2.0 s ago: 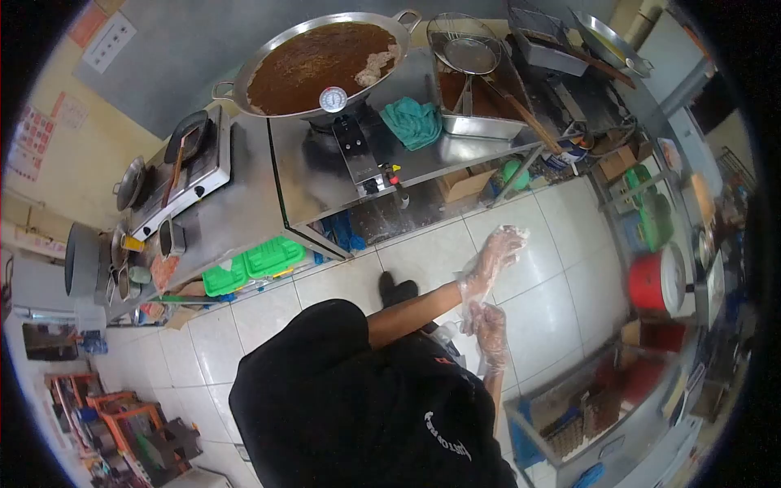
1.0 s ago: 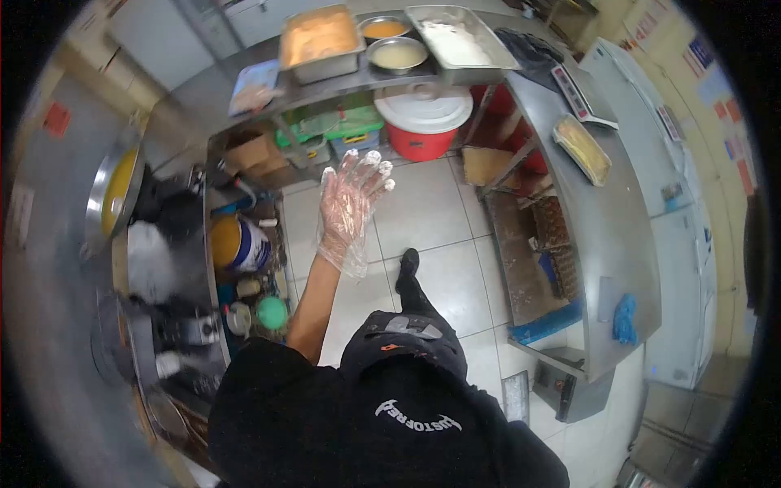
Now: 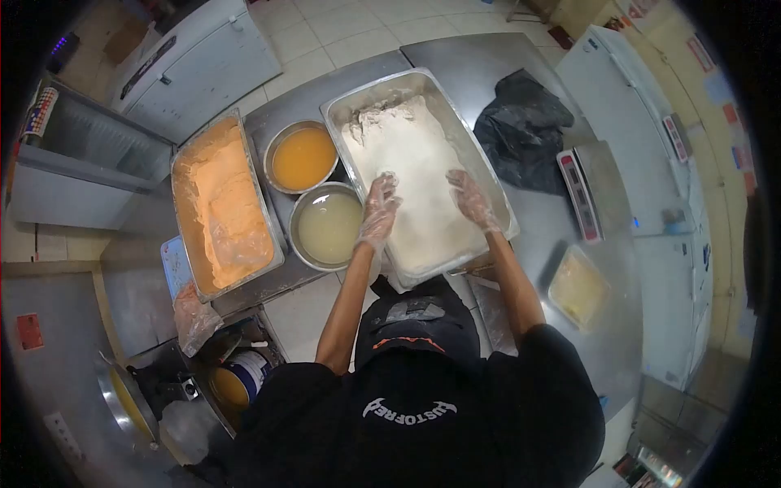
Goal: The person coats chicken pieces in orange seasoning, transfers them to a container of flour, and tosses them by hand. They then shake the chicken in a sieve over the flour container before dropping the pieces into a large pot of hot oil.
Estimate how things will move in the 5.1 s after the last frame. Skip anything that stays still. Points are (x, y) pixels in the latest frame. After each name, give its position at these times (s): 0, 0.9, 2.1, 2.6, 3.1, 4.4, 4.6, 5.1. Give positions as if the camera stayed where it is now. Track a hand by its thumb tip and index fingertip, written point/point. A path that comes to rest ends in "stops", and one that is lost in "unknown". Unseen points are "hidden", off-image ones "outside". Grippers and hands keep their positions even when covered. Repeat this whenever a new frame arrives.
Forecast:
flour-coated chicken pieces: (384, 115) (384, 115) (379, 118) (406, 173) (430, 205) (431, 212) (408, 165) (400, 163)
left hand: (398, 198)/(386, 176) (414, 212)/(398, 219) (368, 115)/(356, 120) (386, 188)/(382, 181) (437, 217)/(406, 197) (416, 211)/(399, 210) (393, 173)/(369, 169) (397, 169)/(389, 169)
right hand: (454, 184)/(451, 175) (451, 206)/(450, 198) (389, 119)/(396, 112) (430, 163)/(413, 142) (442, 201)/(429, 178) (440, 204)/(444, 193) (422, 162)/(429, 144) (398, 158)/(392, 122)

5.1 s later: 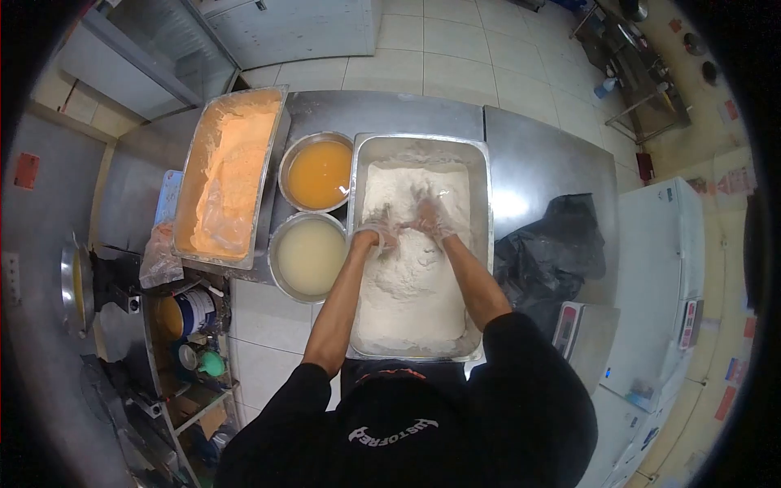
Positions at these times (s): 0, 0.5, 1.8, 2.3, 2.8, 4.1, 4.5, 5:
flour-coated chicken pieces: (406, 232) (416, 284) (414, 258) (413, 228) (413, 275) (413, 282) (409, 252) (407, 237)
left hand: (396, 240)/(392, 232) (398, 301)/(392, 270) (393, 263)/(379, 247) (401, 246)/(387, 230) (413, 294)/(399, 258) (402, 287)/(386, 266) (398, 268)/(394, 239) (398, 234)/(393, 214)
right hand: (404, 229)/(420, 188) (432, 295)/(427, 264) (426, 262)/(444, 245) (403, 199)/(421, 176) (421, 282)/(414, 253) (422, 279)/(429, 273) (418, 274)/(417, 236) (420, 252)/(419, 222)

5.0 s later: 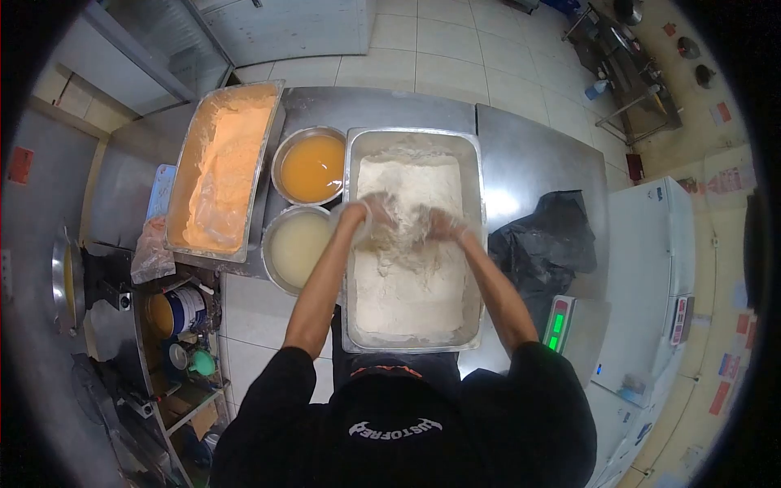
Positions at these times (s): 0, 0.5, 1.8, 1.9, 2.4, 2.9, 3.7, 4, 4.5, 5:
flour-coated chicken pieces: (400, 229) (408, 265) (406, 297) (406, 285) (410, 227) (406, 248) (410, 292) (407, 276) (406, 256) (390, 229)
left hand: (392, 226)/(387, 207) (399, 273)/(400, 243) (402, 319)/(380, 287) (404, 305)/(381, 275) (400, 237)/(387, 224) (399, 246)/(391, 221) (388, 300)/(387, 293) (383, 296)/(384, 295) (389, 246)/(377, 221) (389, 238)/(377, 217)
right hand: (414, 244)/(413, 215) (413, 266)/(414, 240) (417, 298)/(423, 292) (412, 292)/(419, 285) (415, 233)/(428, 205) (414, 272)/(414, 232) (426, 304)/(432, 296) (433, 295)/(431, 292) (416, 242)/(434, 216) (393, 243)/(399, 209)

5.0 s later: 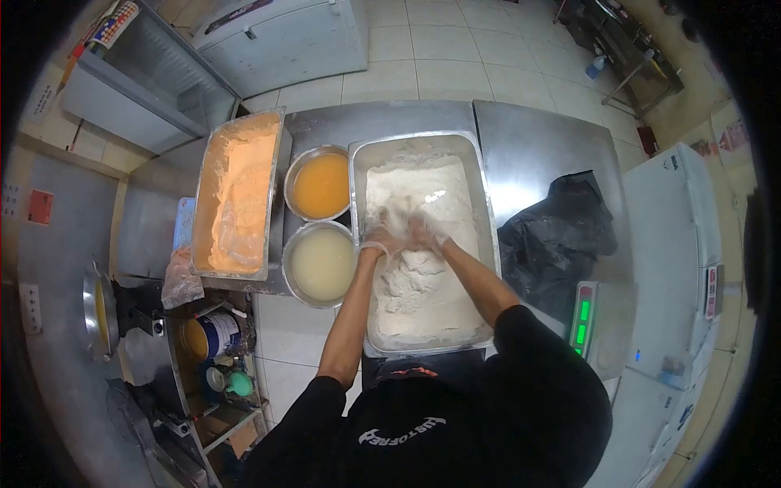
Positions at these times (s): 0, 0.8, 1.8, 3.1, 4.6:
flour-coated chicken pieces: (400, 234) (424, 299) (424, 272) (424, 291) (424, 262)
left hand: (400, 243)/(387, 225) (421, 298)/(409, 275) (400, 276)/(393, 276) (422, 301)/(400, 276) (408, 286)/(399, 247)
right hand: (404, 247)/(406, 214) (432, 291)/(440, 284) (441, 273)/(446, 266) (435, 304)/(444, 280) (422, 252)/(435, 214)

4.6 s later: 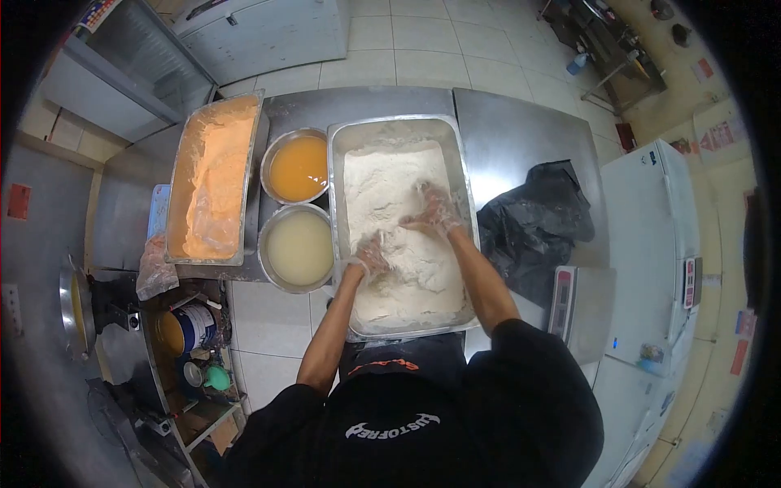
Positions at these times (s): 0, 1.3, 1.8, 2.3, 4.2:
flour-coated chicken pieces: (403, 244) (410, 253) (408, 269) (398, 237) (405, 255)
left hand: (386, 269)/(376, 230) (391, 284)/(369, 259) (390, 291)/(386, 294) (391, 249)/(370, 224) (376, 254)/(388, 262)
right hand: (401, 233)/(414, 196) (431, 268)/(426, 283) (429, 291)/(435, 292) (405, 227)/(425, 201) (436, 248)/(431, 253)

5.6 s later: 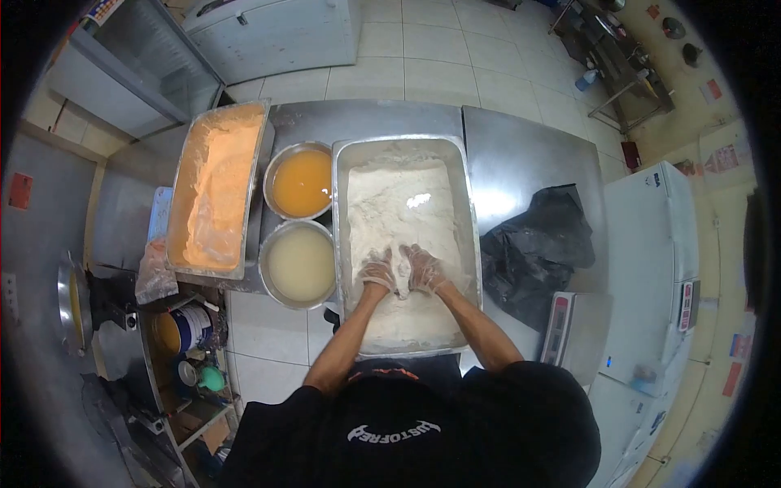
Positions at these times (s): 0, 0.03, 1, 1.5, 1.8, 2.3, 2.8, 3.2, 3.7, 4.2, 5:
flour-coated chicken pieces: (400, 266) (400, 269) (406, 285) (402, 284) (396, 243) (392, 260) (405, 308) (408, 273) (407, 286) (401, 273) (406, 288)
left hand: (389, 275)/(385, 249) (389, 280)/(385, 254) (394, 307)/(391, 306) (385, 289)/(365, 266) (395, 281)/(373, 241) (383, 267)/(378, 241) (387, 312)/(385, 286) (386, 285)/(382, 279) (381, 310)/(380, 314) (389, 272)/(371, 249) (398, 301)/(385, 265)
right hand: (409, 279)/(407, 247) (412, 283)/(410, 252) (424, 304)/(427, 305) (416, 286)/(427, 279) (408, 258)/(420, 226) (395, 272)/(389, 236) (419, 313)/(421, 290) (429, 288)/(427, 280) (424, 299)/(426, 292) (415, 269)/(429, 252) (413, 308)/(416, 269)

